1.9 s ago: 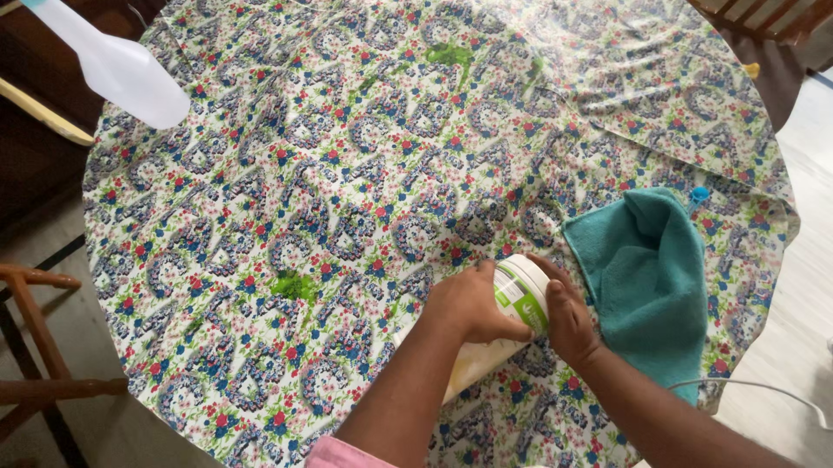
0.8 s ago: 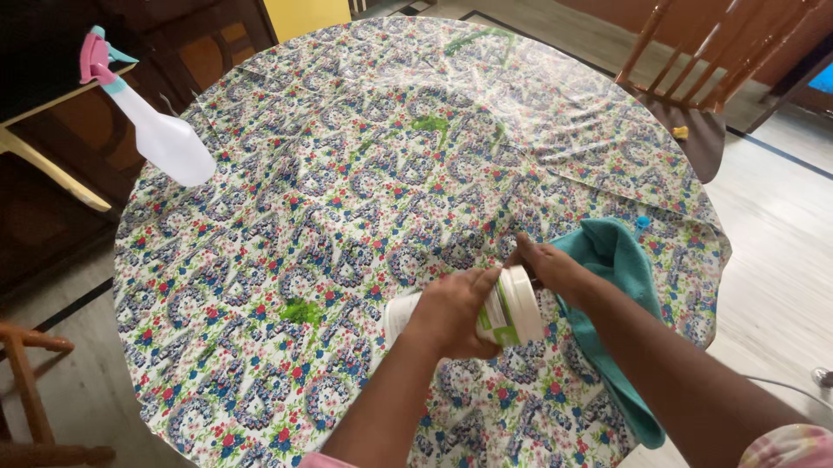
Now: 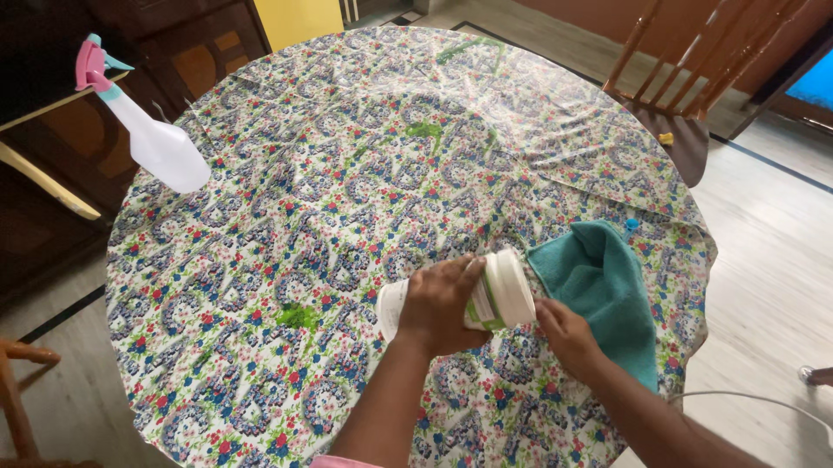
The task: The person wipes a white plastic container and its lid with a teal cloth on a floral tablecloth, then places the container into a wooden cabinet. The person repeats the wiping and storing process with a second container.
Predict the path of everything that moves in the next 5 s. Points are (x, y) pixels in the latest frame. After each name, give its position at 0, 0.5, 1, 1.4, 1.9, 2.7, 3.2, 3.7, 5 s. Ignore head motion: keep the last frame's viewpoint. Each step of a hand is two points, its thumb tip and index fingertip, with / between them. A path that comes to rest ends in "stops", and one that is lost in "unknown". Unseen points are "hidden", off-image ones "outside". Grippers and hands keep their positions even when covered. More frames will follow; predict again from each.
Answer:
white plastic container with green label: (450, 302) (437, 299) (415, 283) (431, 288) (415, 282) (376, 282) stops
white round lid: (513, 286) (492, 278) (427, 246) (469, 261) (393, 200) (393, 200) (393, 200) (393, 200) (486, 312)
left hand: (484, 330)/(479, 259) (476, 316)/(457, 254) (444, 299)/(385, 242) (470, 309)/(420, 250) (450, 311)/(413, 247) (480, 334)/(480, 296) (495, 294)/(473, 290) (481, 253)/(433, 264) (478, 353)/(465, 325)
right hand: (537, 308)/(530, 300) (502, 297)/(507, 261) (512, 321)/(520, 303) (495, 307)/(500, 295) (550, 290)/(565, 265) (537, 326)/(545, 312) (540, 326)/(532, 292) (527, 345)/(519, 309) (539, 337)/(512, 300)

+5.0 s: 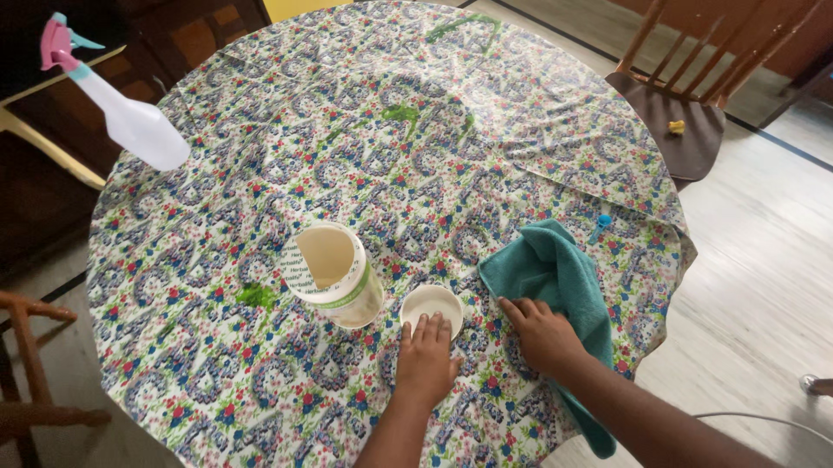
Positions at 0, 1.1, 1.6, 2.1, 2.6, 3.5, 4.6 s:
white round lid: (431, 311) hidden (460, 356) (470, 376) (434, 432) (454, 382) (475, 354)
teal cloth: (553, 292) (538, 382) (537, 382) (541, 374) (481, 416) (497, 426) (482, 442)
left hand: (459, 348)/(447, 320) (448, 336)/(475, 314) (470, 329)/(457, 302) (463, 291)/(482, 273) (516, 318)/(487, 275) (493, 297)/(483, 257) (454, 259)/(476, 247)
right hand: (525, 337)/(500, 298) (499, 363)/(470, 329) (548, 311)/(537, 299) (595, 261)/(551, 252) (515, 300)/(512, 278) (519, 291)/(520, 278) (512, 316)/(501, 266)

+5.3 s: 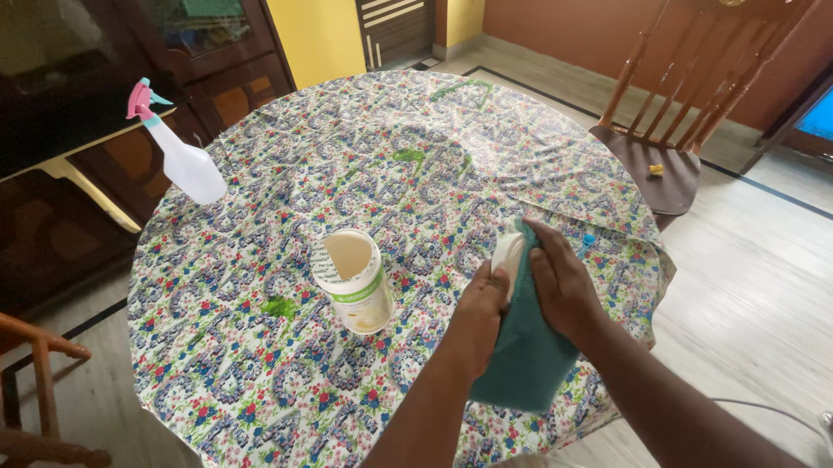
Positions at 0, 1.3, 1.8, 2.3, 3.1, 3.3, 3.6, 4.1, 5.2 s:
white round lid: (508, 263) (470, 285) (488, 299) (482, 298) (461, 282) (466, 285) (451, 290) (427, 284) (447, 282)
teal cloth: (525, 338) (505, 350) (510, 329) (504, 352) (468, 373) (497, 359) (481, 369) (479, 371) (466, 296)
left hand: (499, 273)/(515, 264) (437, 258)/(472, 260) (473, 263)/(487, 253) (472, 270)/(476, 252) (452, 253)/(460, 229) (455, 260)/(465, 233) (423, 259)/(447, 240) (404, 259)/(391, 249) (410, 290)/(464, 273)
right hand: (539, 256)/(525, 226) (488, 324)/(489, 288) (510, 280)/(508, 259) (492, 285)/(480, 268) (478, 309)/(463, 287) (486, 276)/(472, 249) (469, 312)/(442, 299) (459, 311)/(450, 295) (468, 332)/(452, 319)

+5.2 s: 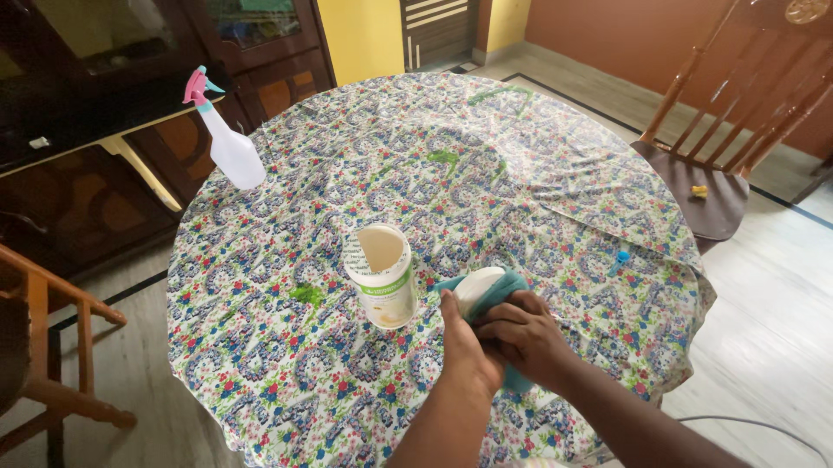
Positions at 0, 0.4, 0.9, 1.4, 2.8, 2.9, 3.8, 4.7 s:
white plastic container with green label: (383, 277) (383, 277) (383, 277) (383, 277) (401, 222) (395, 211) (428, 271) (424, 282)
white round lid: (478, 291) (477, 307) (481, 335) (468, 273) (524, 287) (524, 287) hidden hidden
teal cloth: (497, 309) (523, 355) (499, 386) (494, 382) (526, 370) (516, 363) (514, 319) (496, 270)
left hand: (440, 297)/(497, 285) (455, 301)/(454, 278) (461, 291)/(481, 284) (470, 273)/(461, 248) (443, 262)/(434, 244) (442, 262)/(426, 226) (422, 255)/(434, 236) (450, 268)/(445, 249)
right hand: (496, 346)/(481, 332) (548, 299)/(543, 285) (495, 342)/(475, 307) (500, 334)/(494, 309) (563, 337)/(569, 316) (555, 332)/(558, 310) (511, 276)/(520, 239) (473, 274)/(475, 249)

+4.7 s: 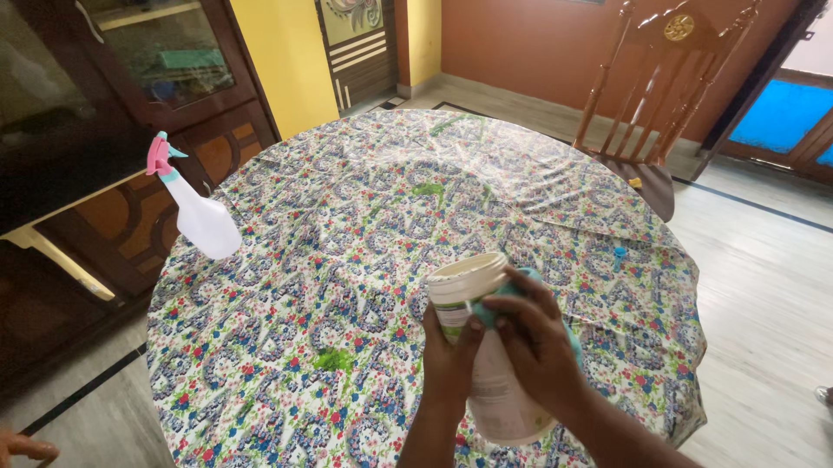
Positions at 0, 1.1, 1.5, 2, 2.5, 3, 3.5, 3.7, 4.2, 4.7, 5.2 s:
white plastic container with green label: (487, 351) (509, 357) (513, 370) (519, 370) (523, 371) (551, 372) (510, 370) (501, 357) (472, 325) (516, 368) (453, 333)
teal cloth: (527, 312) (553, 314) (552, 311) (551, 296) (564, 298) (528, 266) (549, 307) (528, 300) (509, 342) (562, 328) (486, 335)
left hand: (473, 316)/(455, 293) (528, 340)/(476, 291) (515, 343)/(490, 295) (532, 345)/(480, 283) (506, 339)/(501, 291) (525, 371)/(496, 305) (515, 338)/(465, 277) (500, 335)/(455, 281) (437, 289)/(415, 269) (437, 303)/(481, 280) (423, 299)/(387, 281)
right hand: (504, 321)/(499, 293) (543, 291)/(531, 275) (556, 288)/(519, 277) (548, 297)/(529, 267) (578, 294)/(536, 262) (604, 287)/(553, 262) (531, 300)/(539, 258) (517, 307)/(542, 253) (480, 347)/(514, 281) (536, 255)/(499, 278) (469, 353)/(483, 280)

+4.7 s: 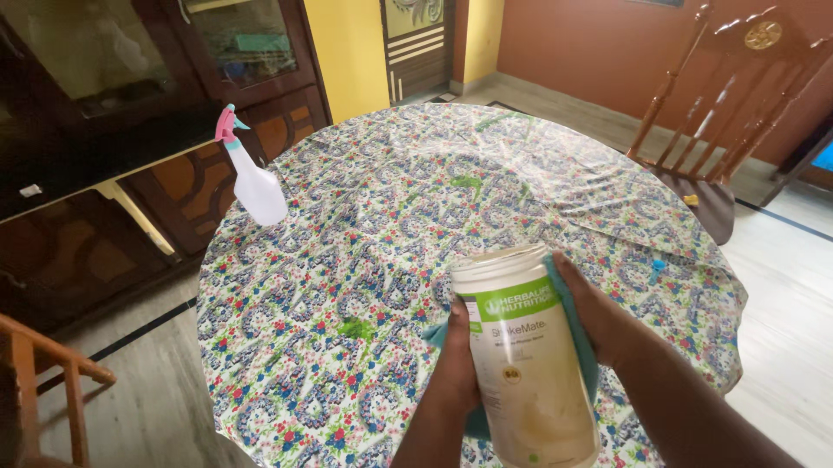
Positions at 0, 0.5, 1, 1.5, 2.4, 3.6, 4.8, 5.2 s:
white plastic container with green label: (525, 360) (461, 318) (485, 342) (481, 350) (497, 347) (433, 317) (499, 343) (426, 317)
teal cloth: (575, 331) (497, 333) (534, 369) (548, 355) (556, 356) (493, 407) (556, 361) (510, 385)
left hand: (451, 296)/(496, 279) (437, 291)/(404, 273) (456, 307)/(424, 279) (395, 314)/(470, 277) (451, 307)/(438, 282) (393, 287)/(377, 279) (436, 311)/(451, 276) (379, 291)/(378, 279)
right hand: (553, 257)/(515, 279) (480, 348)/(499, 279) (478, 297)/(490, 243) (511, 265)/(487, 262) (505, 251)/(482, 258) (493, 367)/(477, 322) (527, 258)/(489, 271) (495, 342)/(489, 302)

